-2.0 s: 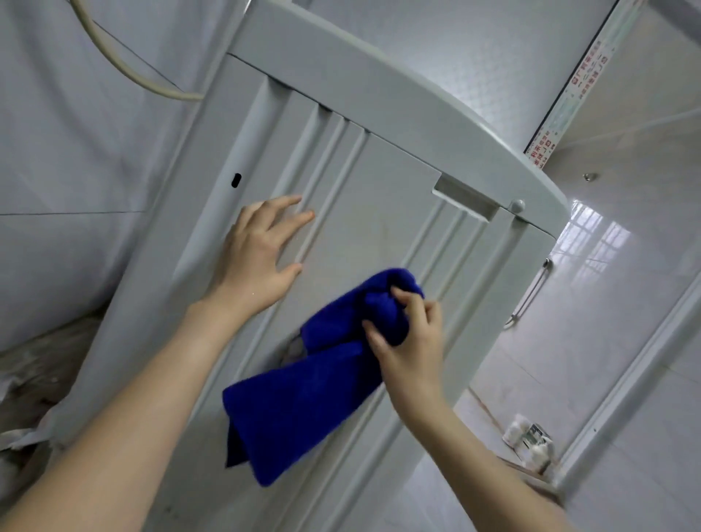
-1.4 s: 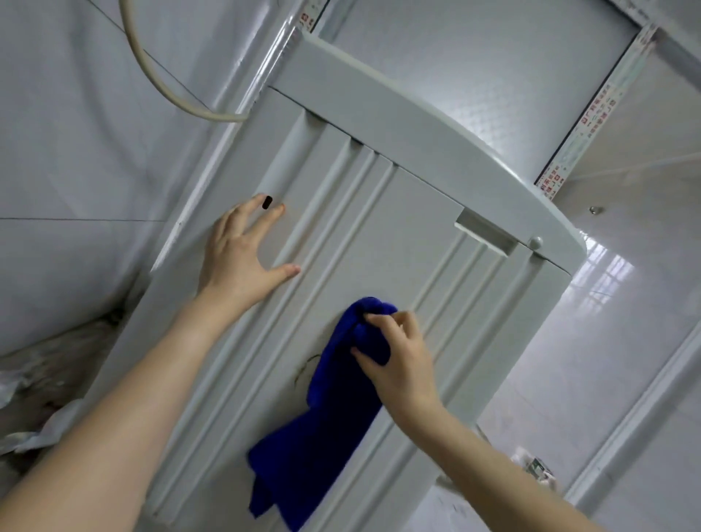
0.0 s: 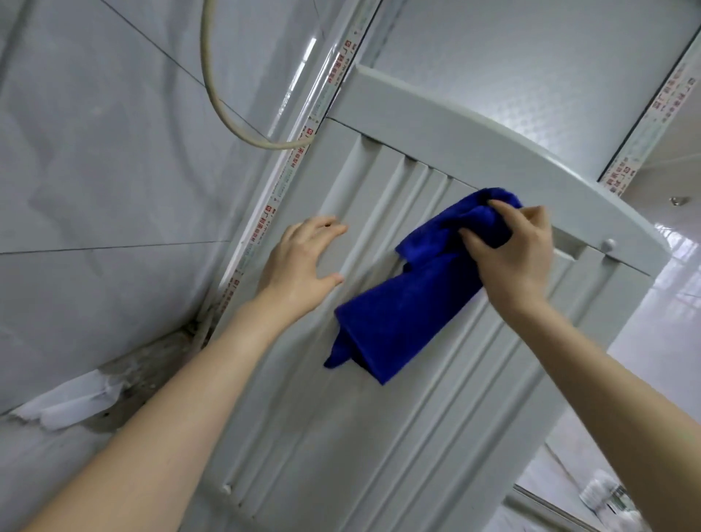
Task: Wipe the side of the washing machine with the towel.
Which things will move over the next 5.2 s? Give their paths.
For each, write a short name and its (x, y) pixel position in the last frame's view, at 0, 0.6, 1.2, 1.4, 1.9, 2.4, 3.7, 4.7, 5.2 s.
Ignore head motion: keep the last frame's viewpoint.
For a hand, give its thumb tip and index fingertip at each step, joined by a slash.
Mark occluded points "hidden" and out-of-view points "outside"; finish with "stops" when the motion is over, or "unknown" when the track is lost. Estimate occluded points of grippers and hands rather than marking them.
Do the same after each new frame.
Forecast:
blue towel: (422, 287) (375, 423) (327, 434) (305, 441) (329, 462) (325, 454) (322, 323) (319, 289) (310, 287)
left hand: (339, 273)/(342, 222) (361, 322)/(364, 270) (327, 339)/(335, 304) (327, 335)/(334, 302) (318, 345)/(333, 304) (317, 342)/(334, 303) (274, 283)/(262, 239) (240, 269)/(249, 251) (251, 293)/(247, 261)
right hand: (465, 230)/(488, 204) (405, 369)/(434, 347) (357, 385)/(385, 379) (350, 412)/(373, 409) (354, 413)/(386, 391) (358, 397)/(384, 381) (353, 258)/(365, 230) (315, 215)/(324, 182) (305, 223)/(306, 185)

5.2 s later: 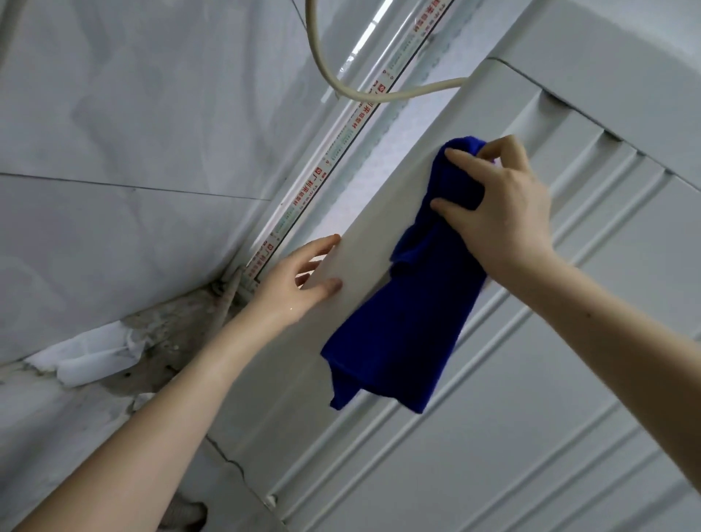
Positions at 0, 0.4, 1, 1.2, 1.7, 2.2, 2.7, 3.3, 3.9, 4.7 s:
blue towel: (422, 287) (306, 420) outside outside outside outside outside outside (464, 490) outside
left hand: (340, 280)/(342, 239) (300, 280)/(314, 267) (453, 353)/(464, 297) (481, 439)/(511, 384) (482, 450)/(508, 404) (482, 451)/(510, 404) (477, 421)/(506, 388) (466, 404)/(496, 357) (456, 399)/(495, 355) (404, 458)/(435, 428)
right hand: (434, 203)/(446, 152) (324, 346)/(322, 301) (548, 509)/(603, 492) outside outside outside outside outside/(506, 495) (520, 439)/(578, 423) outside

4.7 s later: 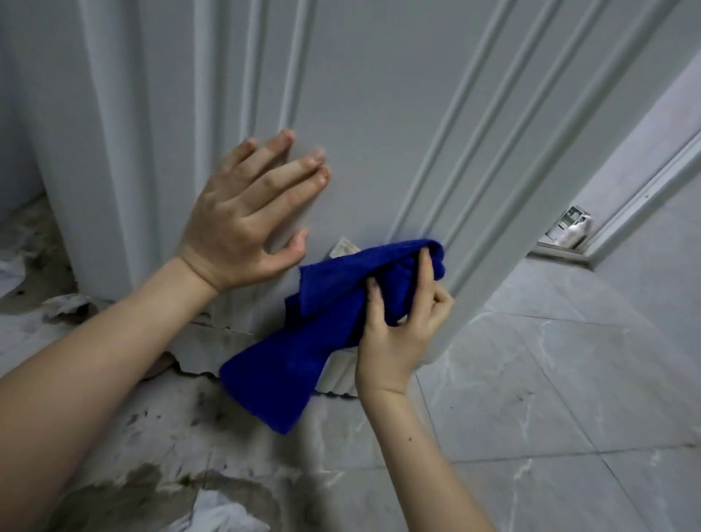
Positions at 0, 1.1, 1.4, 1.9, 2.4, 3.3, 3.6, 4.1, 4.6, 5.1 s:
blue towel: (329, 320) (400, 316) (374, 371) (269, 362) (182, 375) (73, 222) (83, 308) (54, 307) (252, 351) (304, 335)
left hand: (302, 215)/(316, 159) (304, 214)/(317, 158) (302, 213)/(316, 158) (189, 123)/(155, 16) (113, 158)/(50, 40) (31, 121)/(3, 20) (28, 129)/(8, 33) (17, 112)/(16, 36) (79, 129)/(6, 6) (150, 149)/(131, 62)
right hand: (374, 281)/(426, 253) (434, 269)/(485, 253) (408, 331)/(449, 319) (308, 316)/(366, 287) (221, 309)/(274, 269) (118, 147)/(187, 98) (108, 261)/(147, 202) (81, 263)/(130, 200) (278, 311)/(313, 258) (337, 310)/(400, 274)

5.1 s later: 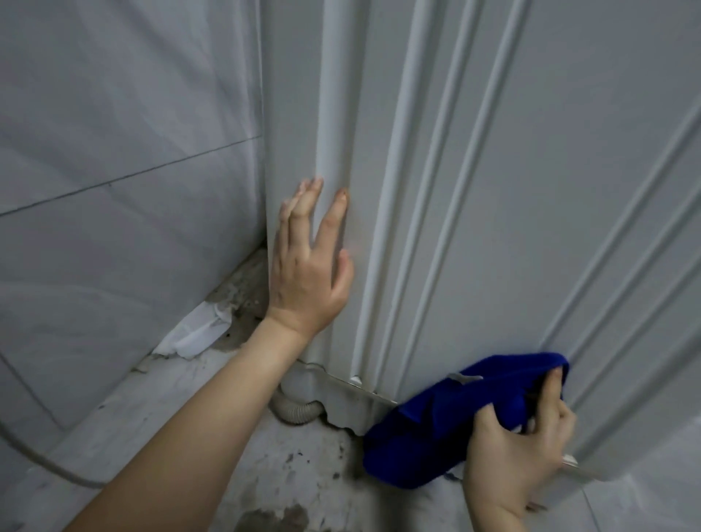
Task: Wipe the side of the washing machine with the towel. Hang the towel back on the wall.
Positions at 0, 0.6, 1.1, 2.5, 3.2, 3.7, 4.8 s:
blue towel: (451, 415) (494, 460) hidden hidden hidden hidden hidden
left hand: (340, 249)/(337, 193) (331, 384)/(334, 359) unknown
right hand: (485, 393)/(564, 366) (506, 451)/(555, 374) unknown

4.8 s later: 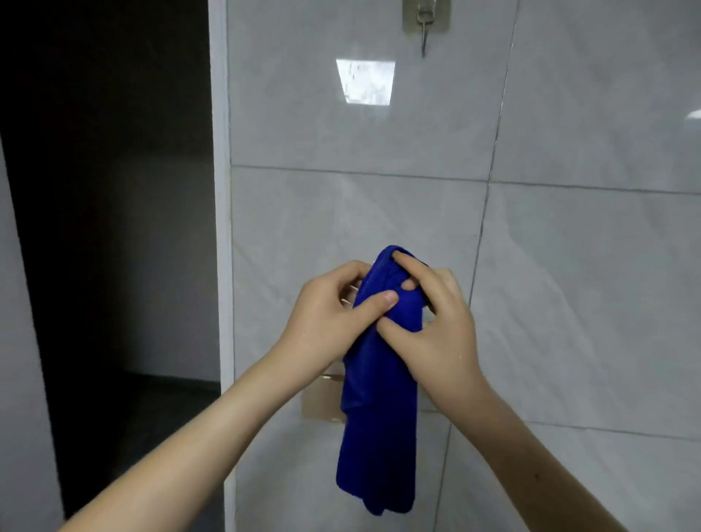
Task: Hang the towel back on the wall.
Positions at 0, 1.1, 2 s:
blue towel: (380, 384) (423, 169) (407, 194)
left hand: (390, 293)/(391, 286) (409, 24)/(404, 32) (416, 88)/(411, 80)
right hand: (380, 312)/(391, 255) (439, 17)/(443, 37) (426, 91)/(433, 67)

